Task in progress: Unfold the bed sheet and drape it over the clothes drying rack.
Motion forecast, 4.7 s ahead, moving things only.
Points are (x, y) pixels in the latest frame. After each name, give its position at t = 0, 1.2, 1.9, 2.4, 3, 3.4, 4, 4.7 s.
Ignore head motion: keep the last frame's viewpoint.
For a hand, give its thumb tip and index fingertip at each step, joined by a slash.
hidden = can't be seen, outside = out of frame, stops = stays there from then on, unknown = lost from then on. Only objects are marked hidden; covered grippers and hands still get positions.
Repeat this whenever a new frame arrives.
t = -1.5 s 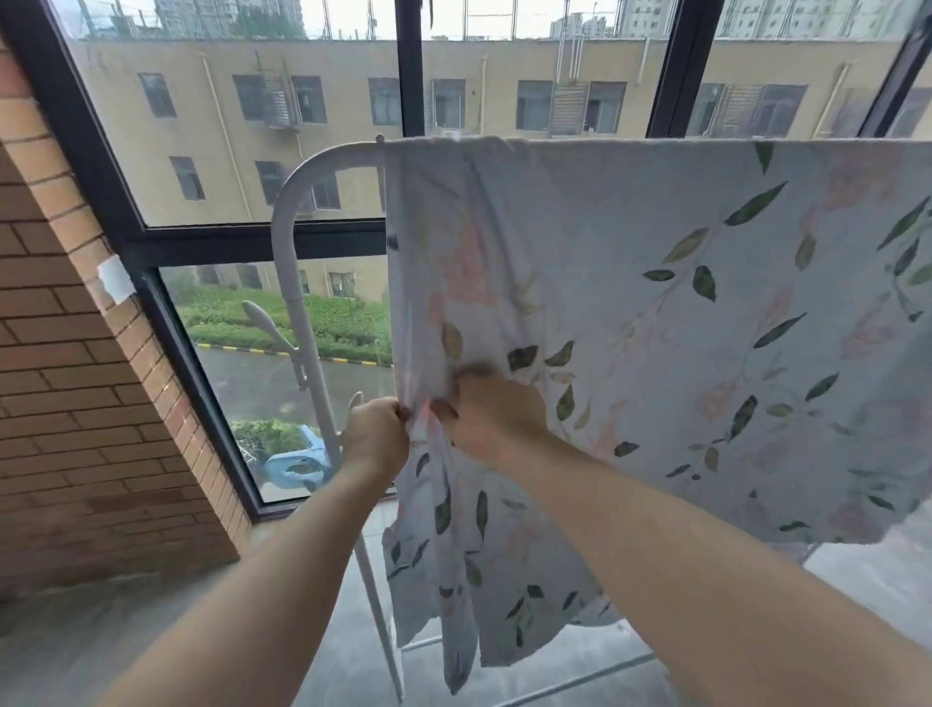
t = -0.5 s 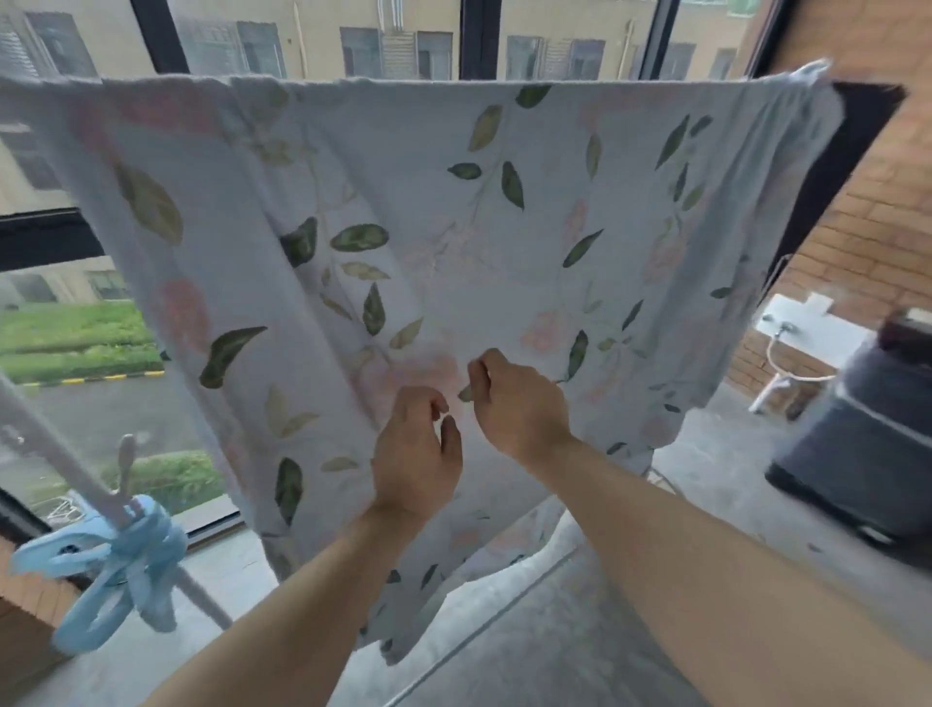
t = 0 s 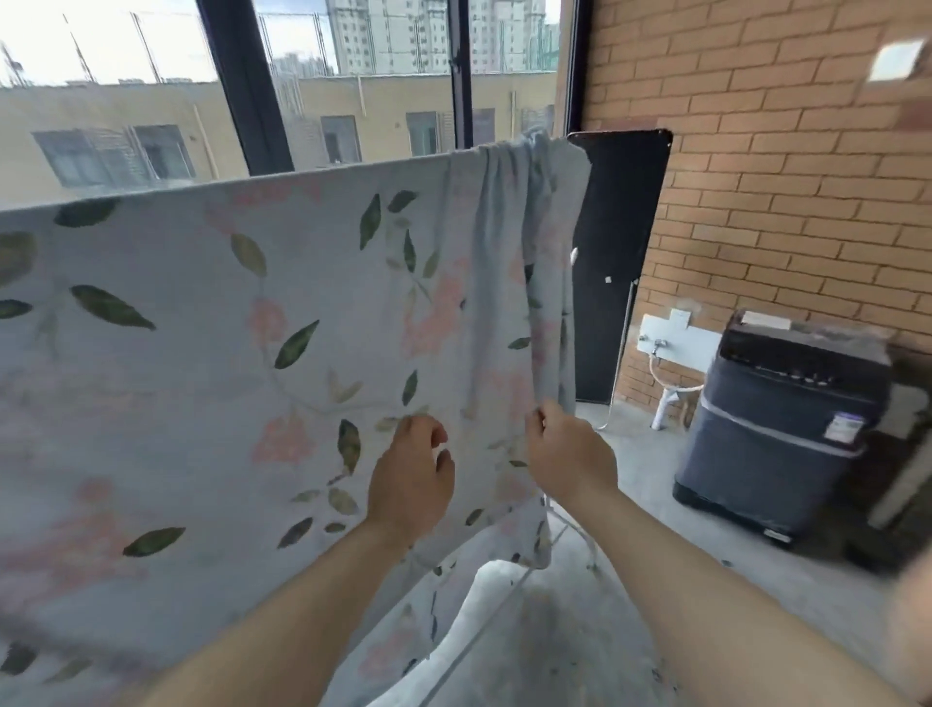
floral bed sheet: (284, 408) (383, 372) (331, 403) (311, 411) (288, 417) (290, 409) (262, 428) (281, 422)
left hand: (442, 450)/(440, 443) (553, 145)/(541, 136) (426, 145)/(401, 174) (379, 152)/(350, 188) (329, 159)/(310, 186) (323, 162)/(301, 185) (190, 170)/(152, 203) (244, 204)/(190, 207)
right hand: (539, 406)/(541, 433) (583, 196)/(579, 194) (529, 138)/(519, 151) (500, 138)/(499, 156) (473, 145)/(471, 163) (436, 141)/(431, 139) (378, 150)/(375, 167) (388, 183)/(373, 161)

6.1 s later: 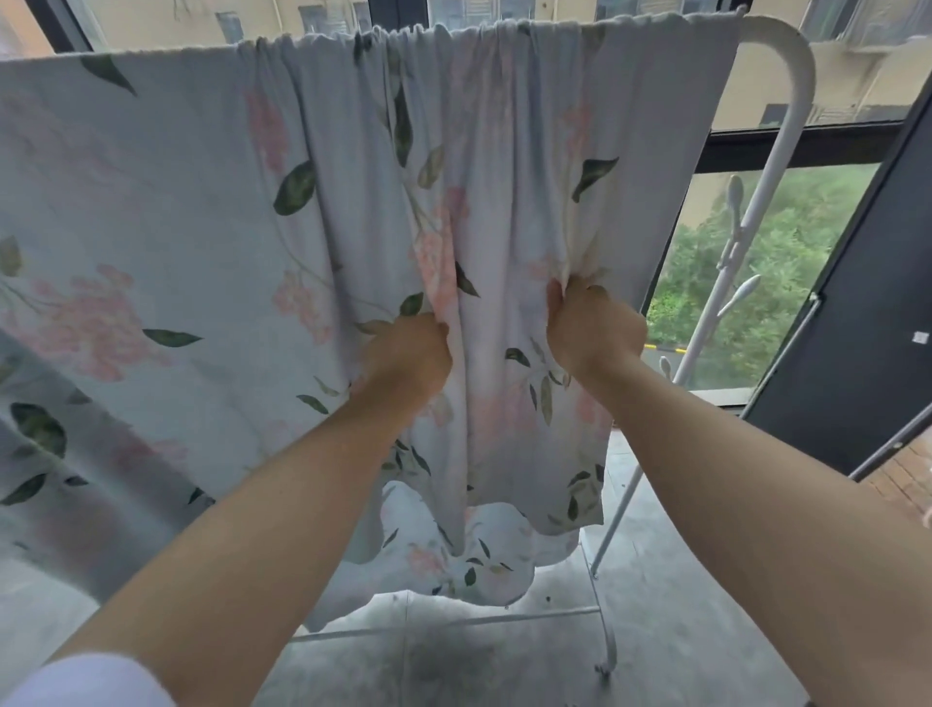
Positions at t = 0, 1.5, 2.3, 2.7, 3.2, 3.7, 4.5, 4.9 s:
floral bed sheet: (313, 292) (339, 358) (58, 339) (29, 331) (81, 347) outside outside outside
left hand: (428, 328)/(423, 338) (348, 554)/(346, 541) (32, 386)/outside (20, 373)/(21, 393) (127, 453)/(136, 457) (57, 491)/(52, 494) outside outside
right hand: (556, 279)/(576, 296) (465, 477)/(480, 477) (199, 385)/(265, 410) (234, 356)/(250, 367) (297, 430)/(309, 444) (125, 474)/(165, 479) (19, 396)/(41, 393) (73, 419)/(88, 426)

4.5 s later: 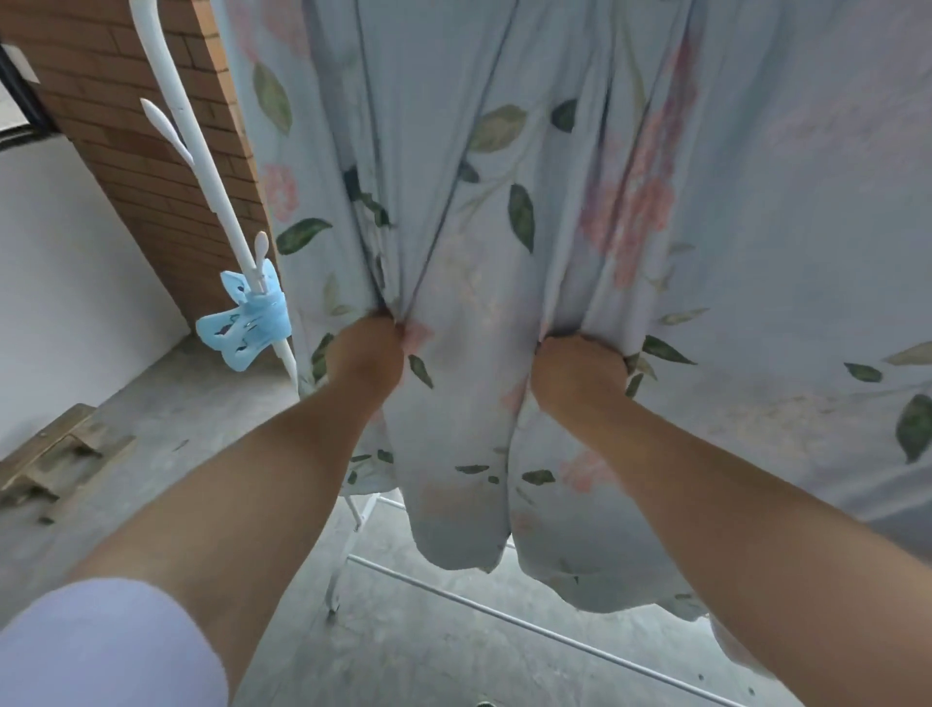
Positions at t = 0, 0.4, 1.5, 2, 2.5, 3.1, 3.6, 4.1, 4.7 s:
floral bed sheet: (612, 292) (589, 287) (448, 298) (448, 298) (410, 309) (398, 312) (334, 290) (341, 300) (306, 290)
left hand: (419, 323)/(392, 344) (402, 374)/(382, 383) (132, 163)/(147, 177) outside outside outside outside outside outside
right hand: (554, 371)/(557, 369) (559, 402)/(562, 411) (220, 224)/(233, 262) (183, 41)/(205, 33) outside (122, 30)/(154, 10) outside (100, 35)/(108, 17) (61, 11)/(62, 13)

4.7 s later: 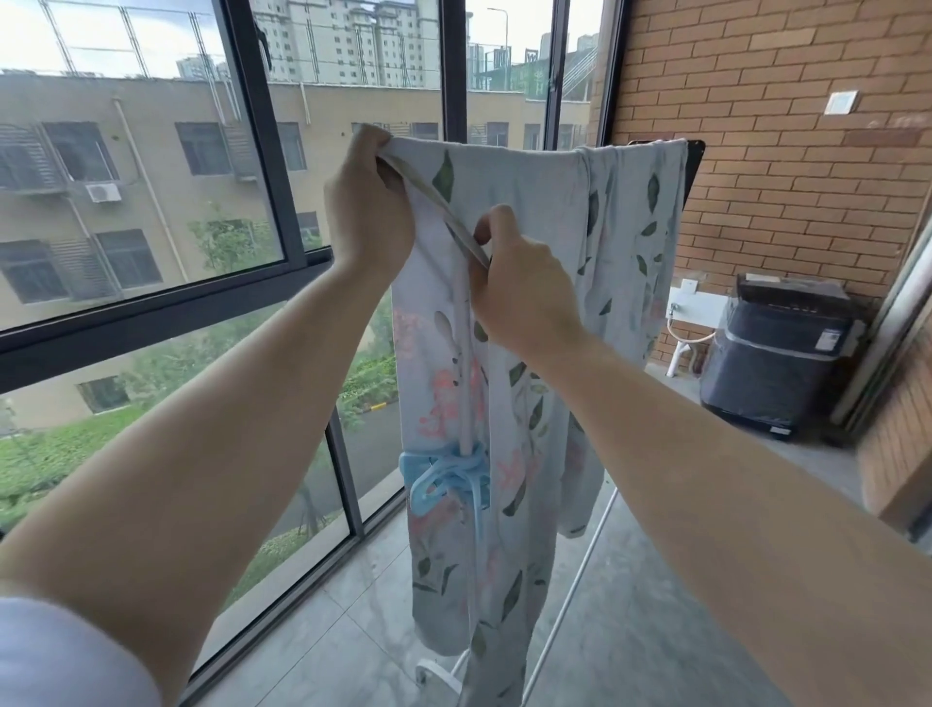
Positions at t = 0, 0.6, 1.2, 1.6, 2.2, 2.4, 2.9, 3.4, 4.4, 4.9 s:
floral bed sheet: (524, 386) (499, 391) (492, 396) (509, 406) (515, 371) (515, 371) (515, 371) (515, 371) (515, 371) (685, 190)
left hand: (368, 170)/(390, 151) (307, 169)/(320, 202) (307, 206)/(312, 228) (342, 243)/(396, 192) (552, 281)/(612, 204) (668, 246)/(666, 204) (739, 211)/(726, 188) (755, 197)/(753, 189) (727, 166)/(725, 162) (692, 136)/(688, 134)
right hand: (474, 246)/(484, 244) (433, 243)/(439, 233) (399, 258)/(407, 248) (409, 285)/(406, 288) (600, 232)/(584, 256) (674, 229)/(647, 250) (807, 199)/(784, 221) (810, 187)/(797, 204) (745, 174)/(740, 183) (688, 164)/(680, 163)

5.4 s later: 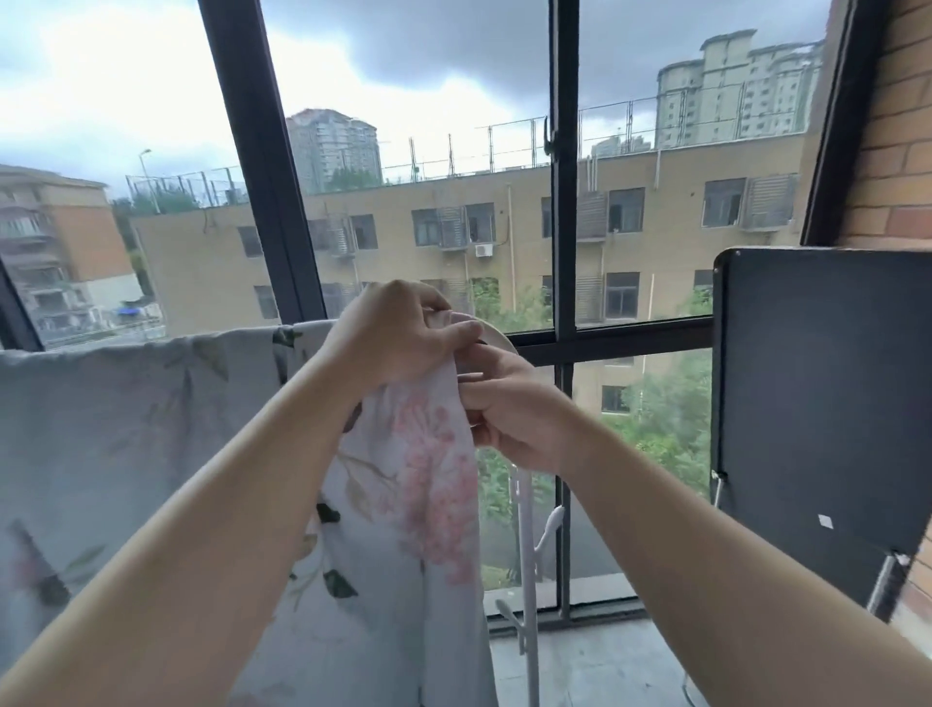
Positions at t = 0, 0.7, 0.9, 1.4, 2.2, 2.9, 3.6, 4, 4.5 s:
floral bed sheet: (233, 518) (252, 531) (253, 531) (295, 525) (455, 513) (441, 531) (464, 508) (467, 511) (366, 557)
left hand: (481, 322)/(455, 320) (449, 323)/(451, 310) (464, 321)/(462, 310) (522, 356)/(540, 342) (770, 266)/(794, 247) (516, 275)/(494, 320) (493, 270)/(470, 299) (497, 273)/(474, 299) (382, 294)/(388, 308)
right hand: (444, 398)/(421, 372) (514, 325)/(504, 331) (503, 305)/(471, 357) (520, 296)/(494, 336) (769, 273)/(689, 290) (747, 236)/(736, 264) (756, 241)/(737, 273) (753, 263)/(746, 283) (489, 332)/(496, 275)

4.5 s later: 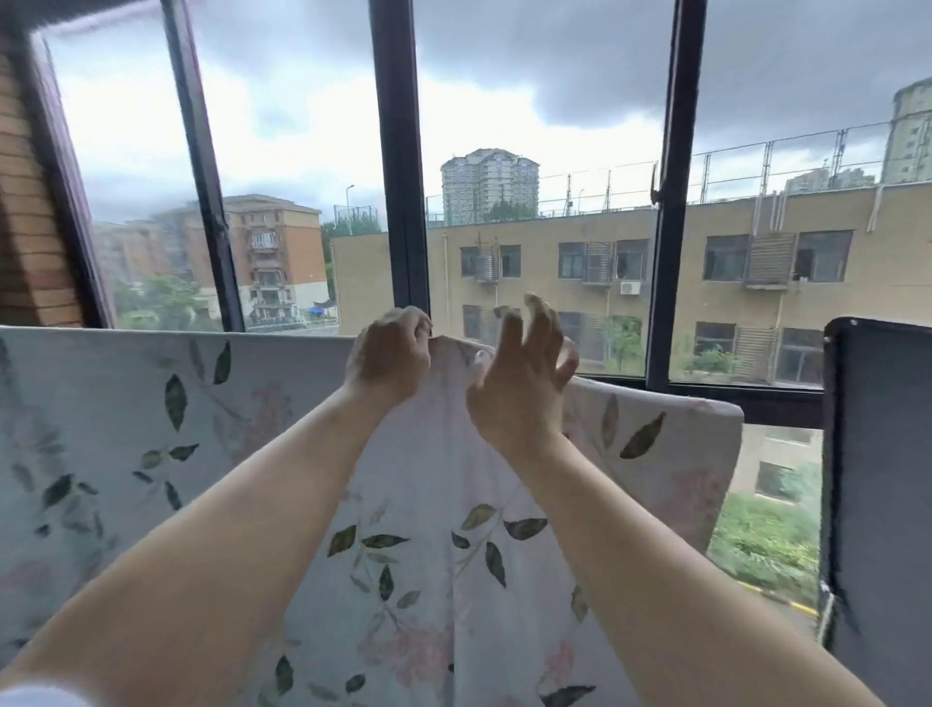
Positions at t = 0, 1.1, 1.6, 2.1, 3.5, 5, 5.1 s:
floral bed sheet: (364, 518) (114, 470) (37, 443) (18, 429) outside outside outside
left hand: (417, 322)/(424, 333) (113, 336)/(136, 328) outside outside outside outside outside
right hand: (488, 363)/(502, 317) (143, 319)/(178, 339) (12, 313)/(35, 339) outside outside outside outside

